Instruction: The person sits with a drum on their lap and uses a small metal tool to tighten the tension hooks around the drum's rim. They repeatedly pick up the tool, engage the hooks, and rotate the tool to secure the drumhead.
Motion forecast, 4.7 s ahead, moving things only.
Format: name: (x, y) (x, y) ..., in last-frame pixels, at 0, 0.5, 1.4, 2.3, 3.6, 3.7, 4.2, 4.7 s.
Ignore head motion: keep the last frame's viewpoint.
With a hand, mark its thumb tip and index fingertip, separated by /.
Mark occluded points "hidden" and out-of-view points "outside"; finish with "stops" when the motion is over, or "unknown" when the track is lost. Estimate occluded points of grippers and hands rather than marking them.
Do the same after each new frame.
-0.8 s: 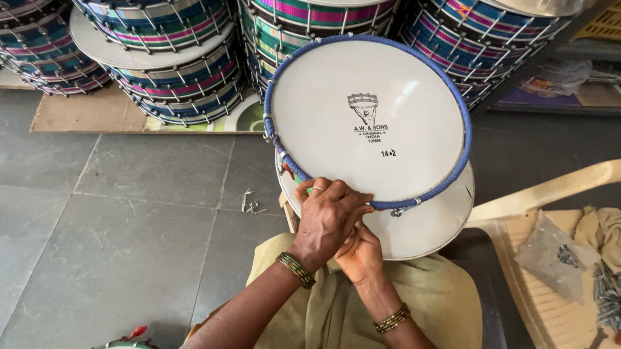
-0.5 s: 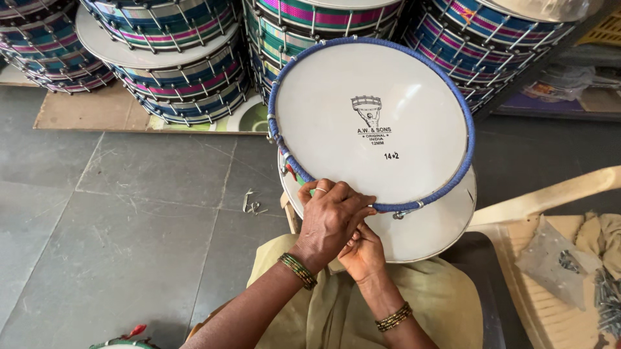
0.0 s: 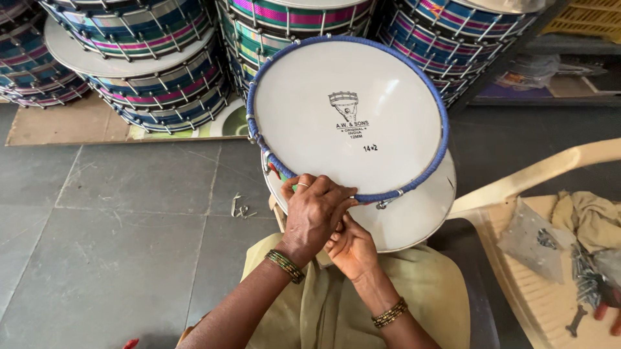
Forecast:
left hand: (352, 203)/(352, 190) (350, 203)/(352, 190) (354, 207)/(352, 195) (353, 208)/(351, 195) (297, 176)/(298, 162) (311, 183)/(310, 167) (361, 179)/(358, 161) (373, 195)/(375, 179)
right hand: (349, 214)/(343, 218) (347, 213)/(339, 212) (346, 212)/(339, 211) (345, 210)/(340, 212) (438, 176)/(434, 166) (432, 178)/(432, 163) (399, 180)/(411, 151) (396, 188)/(397, 170)

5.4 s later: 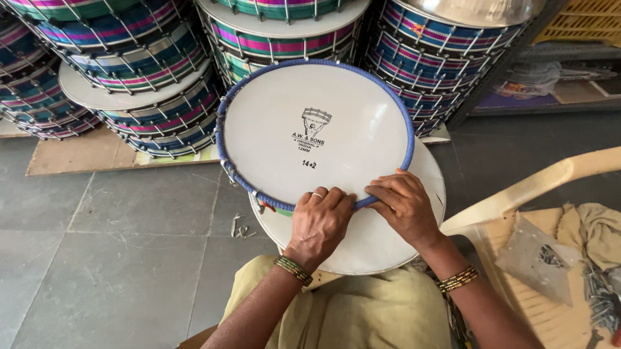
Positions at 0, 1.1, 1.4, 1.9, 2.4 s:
blue-rimmed drum with white head: (314, 135) (318, 140) (316, 139) (317, 138) (335, 150)
left hand: (352, 208)/(352, 197) (347, 209)/(354, 198) (348, 211)/(353, 198) (387, 276)/(392, 248) (373, 267)/(375, 248)
right hand: (369, 204)/(368, 189) (401, 179)/(396, 182) (396, 177)/(393, 188) (398, 183)/(397, 191) (406, 214)/(399, 220)

